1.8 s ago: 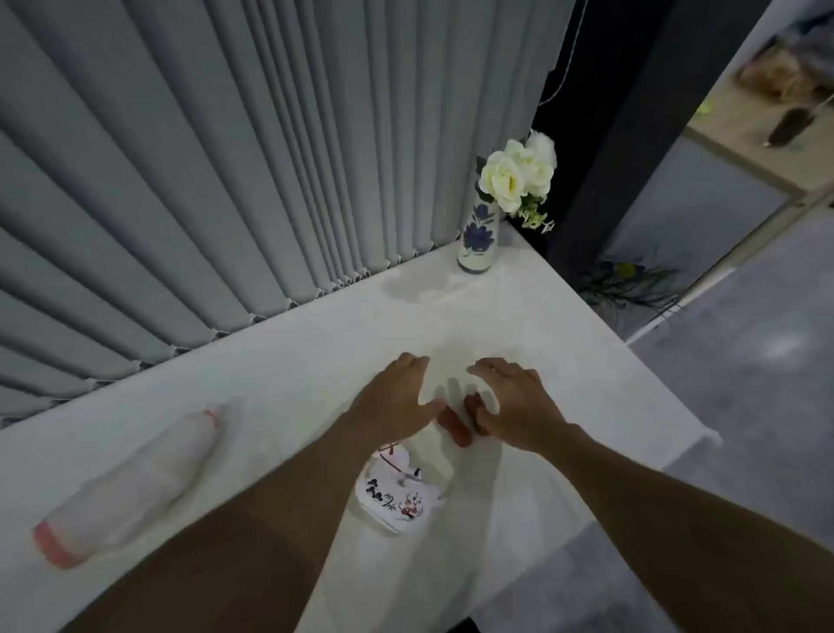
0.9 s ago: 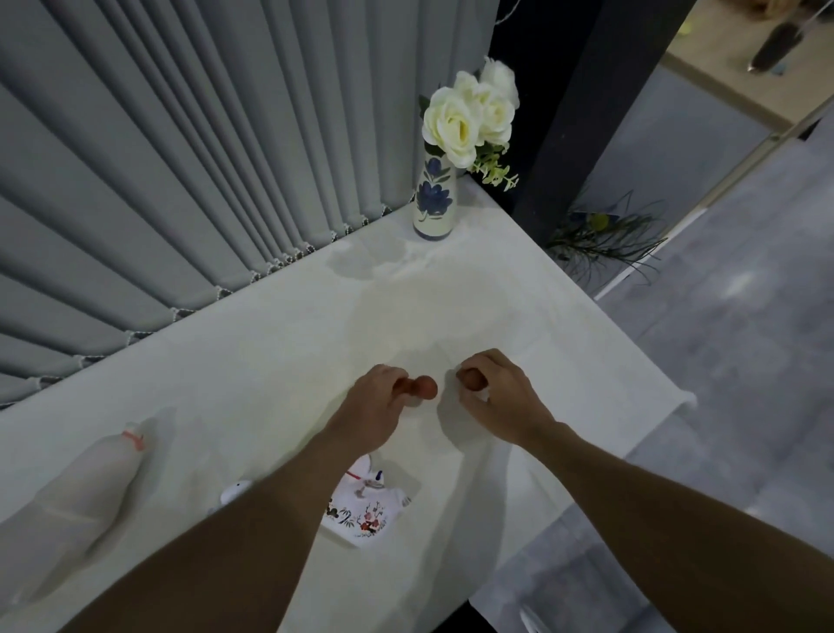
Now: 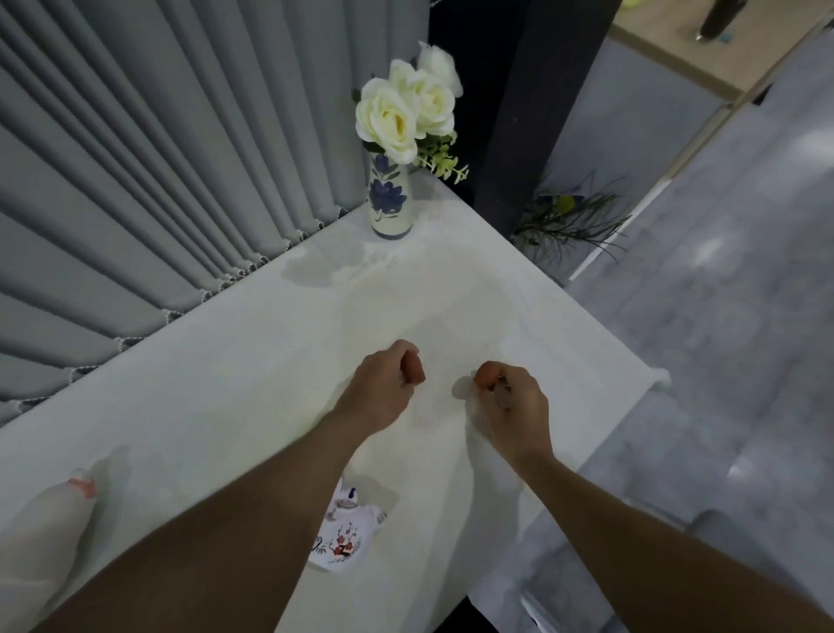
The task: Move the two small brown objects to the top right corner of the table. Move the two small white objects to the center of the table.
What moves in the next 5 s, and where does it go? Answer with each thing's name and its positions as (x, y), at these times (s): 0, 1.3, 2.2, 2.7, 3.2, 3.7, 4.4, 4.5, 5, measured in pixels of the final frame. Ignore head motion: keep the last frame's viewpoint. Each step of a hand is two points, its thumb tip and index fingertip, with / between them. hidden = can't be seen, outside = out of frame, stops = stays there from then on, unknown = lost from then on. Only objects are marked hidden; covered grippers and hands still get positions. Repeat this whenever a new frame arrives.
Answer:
small brown clay figurine: (412, 368) (442, 360) stops
white painted ceramic ornament with purple cord: (344, 531) (331, 523) (362, 451) (354, 472) (353, 461) stops
small white cat figurine: hidden hidden hidden hidden (199, 562) (190, 552) (183, 568) stops
tall white bottle-shaped doll with orange base: (39, 548) (39, 548) (39, 548) (39, 548) (39, 548) (39, 548) (39, 548) (39, 548) (26, 565)
left hand: (407, 382)/(417, 360) (347, 506)/(320, 458) (356, 441)/(352, 410) (335, 486)/(350, 454) (216, 523)/(188, 478) (209, 570)/(179, 547) (158, 607)/(160, 540) (108, 609)/(110, 553) (47, 602)/outside
right hand: (488, 389)/(480, 390) (417, 464)/(457, 413) (414, 463)/(453, 416) (416, 466)/(451, 421) (296, 575)/(309, 513) (265, 572)/(283, 489) (267, 554)/(278, 496) (247, 539)/(248, 502) (31, 513)/(105, 454)

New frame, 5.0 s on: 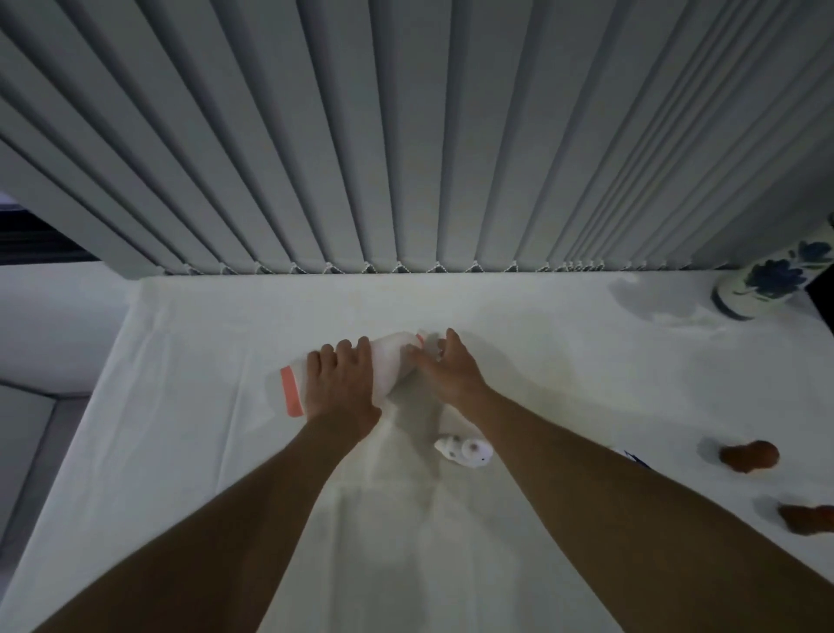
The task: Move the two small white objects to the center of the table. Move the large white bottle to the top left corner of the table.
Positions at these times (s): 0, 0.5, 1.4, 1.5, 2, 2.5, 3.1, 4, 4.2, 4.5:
tall white bottle-shaped doll with orange base: (361, 369) (379, 331) (382, 339) (402, 327) (637, 266) (791, 285) (743, 260) (732, 266) stops
left hand: (375, 403)/(360, 343) (403, 375)/(372, 322) (394, 374)/(375, 323) (409, 368)/(393, 313) (639, 307)/(624, 247) (802, 319)/(785, 268) (772, 291)/(742, 247) (757, 395)/(731, 369) (755, 455)/(741, 408) (741, 470)/(748, 455)
right hand: (405, 342)/(436, 335) (371, 304)/(382, 286) (384, 400)/(400, 320) (400, 392)/(420, 313) (596, 329)/(644, 264) (730, 331)/(778, 304) (700, 305)/(738, 278) (809, 389)/(819, 378) (822, 451)/outside (784, 516)/(800, 502)

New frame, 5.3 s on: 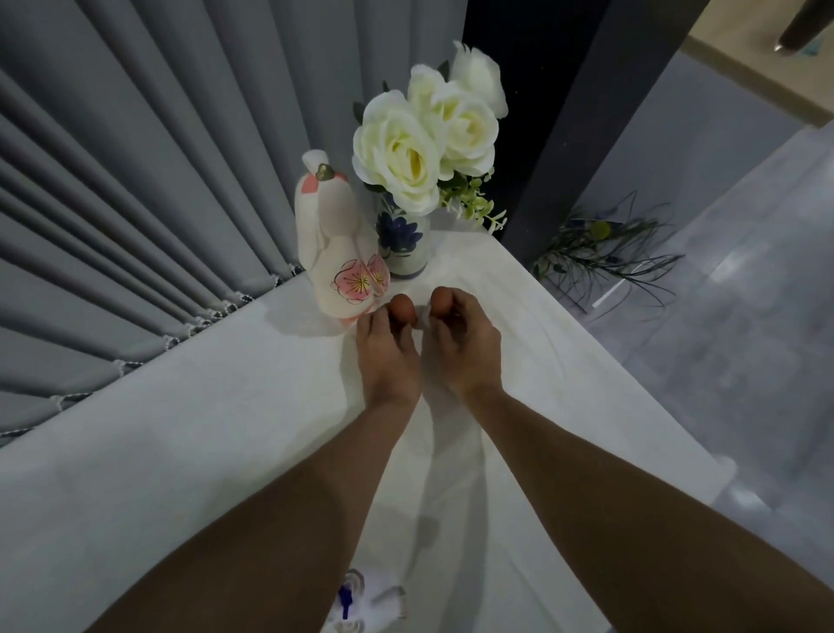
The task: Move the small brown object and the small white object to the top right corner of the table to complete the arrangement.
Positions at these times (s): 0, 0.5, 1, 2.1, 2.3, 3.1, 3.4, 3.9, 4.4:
white painted ceramic ornament with purple cord: (361, 602) (361, 602) (361, 602) (349, 393) (372, 365) stops
small white cat figurine: outside outside outside outside outside outside outside outside (217, 499)
left hand: (404, 325)/(400, 313) (407, 332)/(398, 310) (359, 447)/(345, 432) (353, 426)/(336, 381) (376, 391)/(355, 355) (343, 445)/(298, 365) (235, 596)/(213, 498) outside (202, 527)/(196, 501)
right hand: (444, 325)/(437, 301) (434, 325)/(445, 297) (415, 452)/(443, 410) (419, 409)/(452, 360) (419, 407)/(452, 360) (403, 436)/(438, 382) (315, 543)/(347, 465) (299, 564)/(336, 481) (382, 457)/(444, 404)

